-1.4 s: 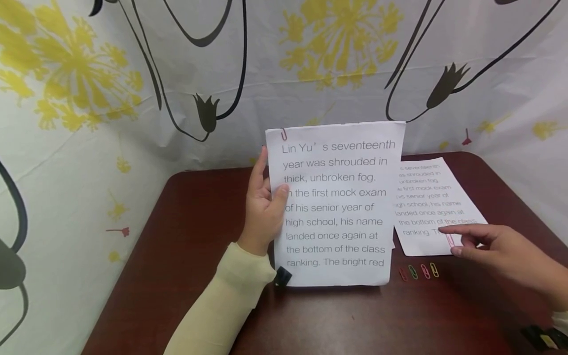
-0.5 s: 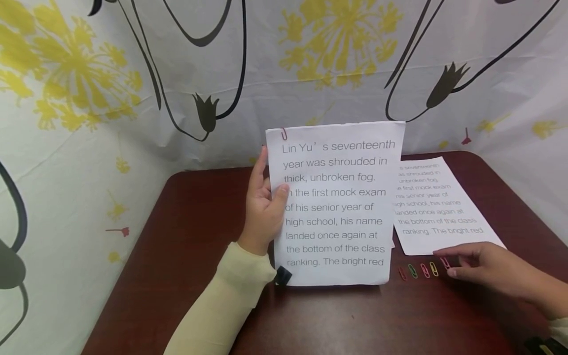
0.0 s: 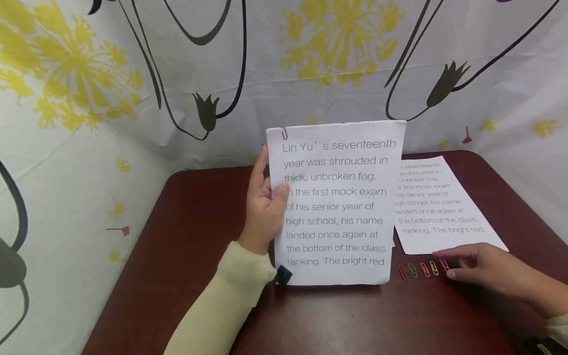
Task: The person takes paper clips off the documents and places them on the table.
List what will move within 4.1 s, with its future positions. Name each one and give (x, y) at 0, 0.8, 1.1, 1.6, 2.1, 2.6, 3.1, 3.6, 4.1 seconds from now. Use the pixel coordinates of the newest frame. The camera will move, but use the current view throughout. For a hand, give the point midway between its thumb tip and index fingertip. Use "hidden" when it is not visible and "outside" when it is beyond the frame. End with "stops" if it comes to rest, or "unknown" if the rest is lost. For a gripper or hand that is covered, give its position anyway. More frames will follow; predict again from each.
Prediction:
pink paper clip: (445, 264) (442, 266) (443, 269) (448, 275) stops
right hand: (447, 267) (446, 267) (444, 264) (436, 215) (412, 184) (367, 163) (326, 143) (304, 135) (290, 133)

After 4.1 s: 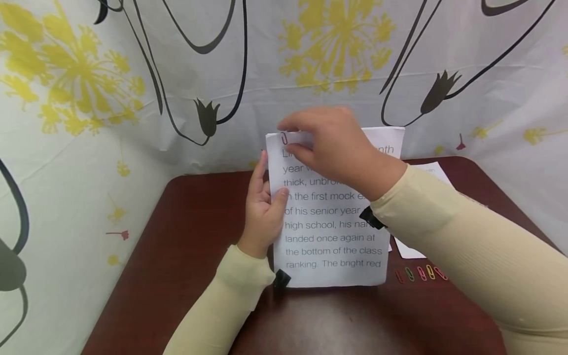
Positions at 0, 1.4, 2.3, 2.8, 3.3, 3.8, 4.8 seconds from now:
red paper clip: (284, 138) (285, 128) (325, 108) (354, 119) (396, 139) (426, 177) (446, 237)
right hand: (287, 136) (289, 127) (324, 110) (354, 122) (396, 144) (429, 181) (451, 240)

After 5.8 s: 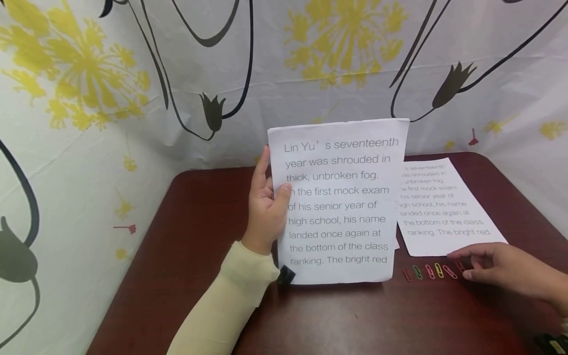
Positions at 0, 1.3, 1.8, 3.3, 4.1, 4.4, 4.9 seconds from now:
stack of printed English pages: (338, 203) (338, 203) (338, 203) (321, 192) (311, 183) (300, 190) (278, 200)
left hand: (284, 166) (284, 166) (284, 166) (266, 158) (271, 196) (263, 199) (244, 206)
right hand: (463, 268) (456, 246) (418, 207) (381, 206) (361, 192) (347, 194) (319, 201)

